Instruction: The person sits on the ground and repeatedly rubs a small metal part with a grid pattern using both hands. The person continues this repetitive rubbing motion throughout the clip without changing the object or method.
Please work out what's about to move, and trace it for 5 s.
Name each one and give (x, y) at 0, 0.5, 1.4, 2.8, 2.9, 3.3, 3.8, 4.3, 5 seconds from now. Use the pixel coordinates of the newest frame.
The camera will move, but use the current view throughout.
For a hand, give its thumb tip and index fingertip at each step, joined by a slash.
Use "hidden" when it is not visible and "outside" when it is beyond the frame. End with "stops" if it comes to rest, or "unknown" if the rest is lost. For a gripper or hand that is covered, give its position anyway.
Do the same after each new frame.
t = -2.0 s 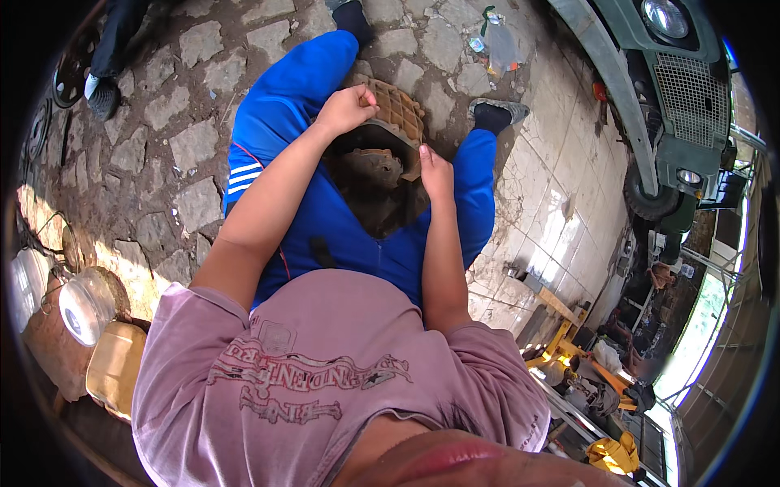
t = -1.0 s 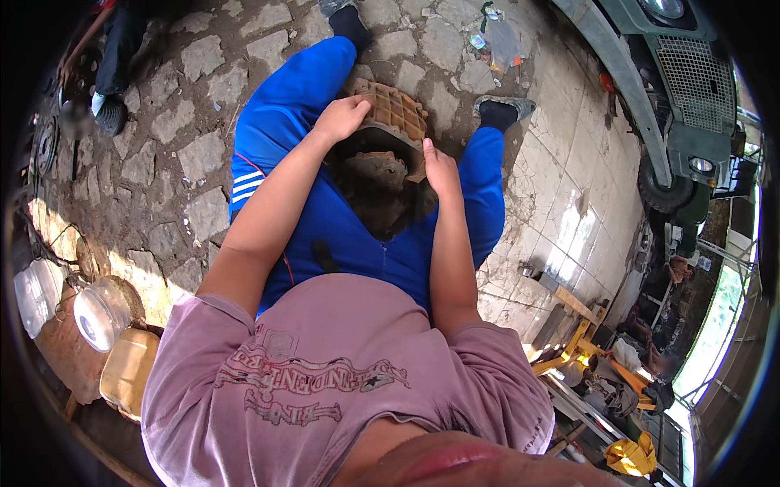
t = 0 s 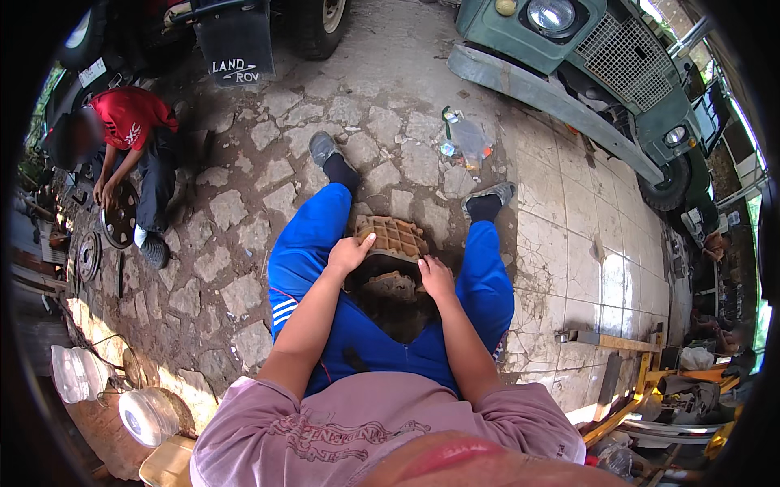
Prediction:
left hand: (374, 235)/(362, 250) (371, 237)/(361, 246) (358, 242)/(361, 220) (365, 237)/(360, 241) (364, 237)/(360, 241) (363, 232)/(359, 235) (366, 234)/(359, 238) (353, 240)/(347, 211) (363, 237)/(353, 216)

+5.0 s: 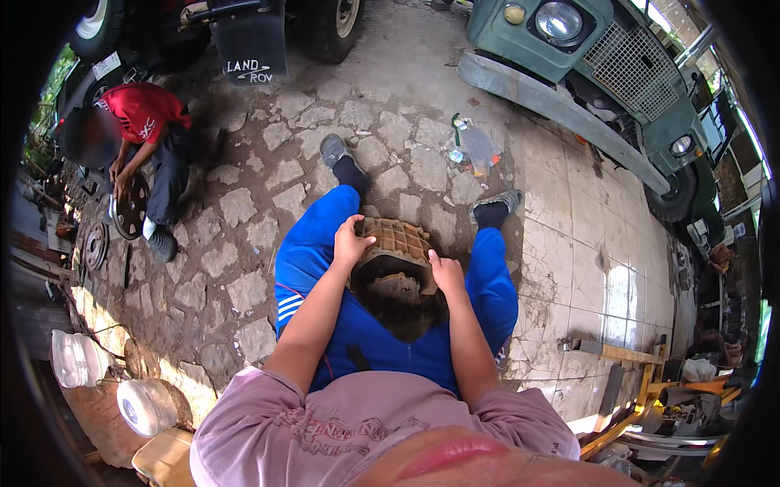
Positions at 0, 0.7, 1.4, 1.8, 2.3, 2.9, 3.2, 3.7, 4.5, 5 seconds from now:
left hand: (372, 238)/(363, 217) (379, 237)/(373, 240) (378, 236)/(371, 243) (376, 234)/(368, 243) (373, 236)/(369, 237) (364, 244)/(368, 227) (369, 246)/(367, 234) (375, 240)/(364, 237) (377, 234)/(371, 243) (377, 234)/(371, 243)

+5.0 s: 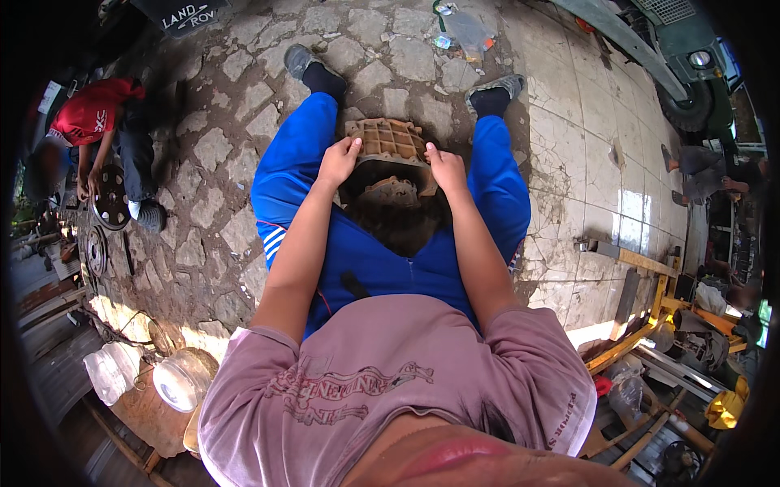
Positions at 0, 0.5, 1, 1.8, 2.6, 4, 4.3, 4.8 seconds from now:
left hand: (360, 139)/(355, 149) (360, 140)/(357, 148) (360, 141)/(357, 148) (360, 140)/(355, 149) (352, 154)/(353, 133) (351, 152)/(351, 135) (354, 150)/(345, 136) (352, 161)/(342, 145)
right hand: (429, 144)/(428, 155) (421, 150)/(423, 159) (421, 150)/(422, 159) (425, 150)/(425, 157) (423, 152)/(423, 158) (422, 154)/(425, 157) (424, 153)/(422, 156) (417, 160)/(417, 157)

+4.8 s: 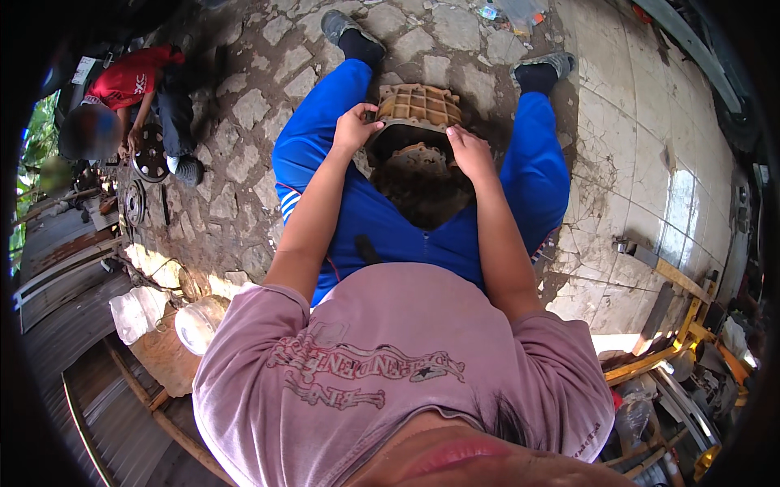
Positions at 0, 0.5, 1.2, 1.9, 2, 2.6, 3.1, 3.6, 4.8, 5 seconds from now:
left hand: (384, 125)/(375, 108) (381, 124)/(374, 102) (385, 126)/(383, 108) (389, 124)/(380, 111) (391, 124)/(381, 109) (380, 108)/(382, 99) (395, 105)/(378, 123) (381, 119)/(376, 125) (389, 114)/(384, 124) (389, 116)/(385, 125)
right hand: (451, 129)/(453, 127) (444, 122)/(445, 128) (453, 120)/(454, 121) (443, 128)/(461, 120) (443, 136)/(462, 121) (430, 120)/(438, 117) (420, 125)/(441, 109) (421, 126)/(440, 106) (430, 121)/(445, 111) (431, 123)/(444, 112)

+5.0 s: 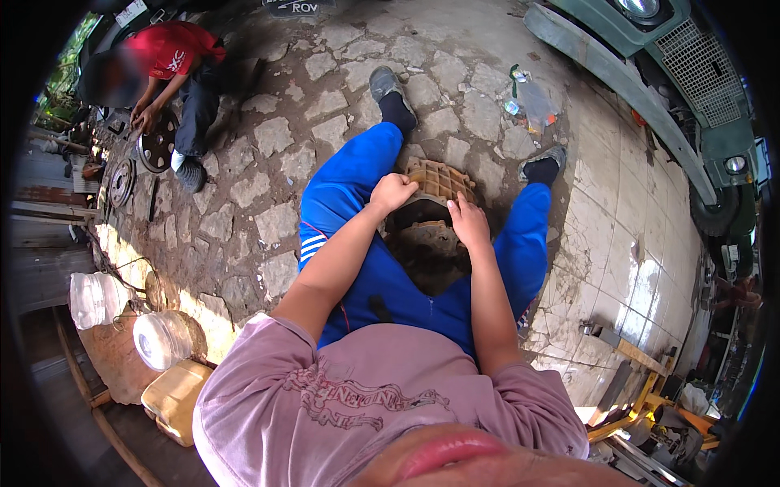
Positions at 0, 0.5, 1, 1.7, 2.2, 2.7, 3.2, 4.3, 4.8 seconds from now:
left hand: (414, 188)/(406, 195) (406, 193)/(402, 196) (410, 181)/(408, 171) (404, 184)/(412, 168) (406, 188)/(406, 164) (401, 188)/(407, 172) (410, 187)/(408, 168) (416, 184)/(412, 184) (417, 177)/(411, 183)
right hand: (451, 203)/(460, 195) (455, 210)/(468, 201) (471, 207)/(474, 207) (473, 206)/(471, 209) stops

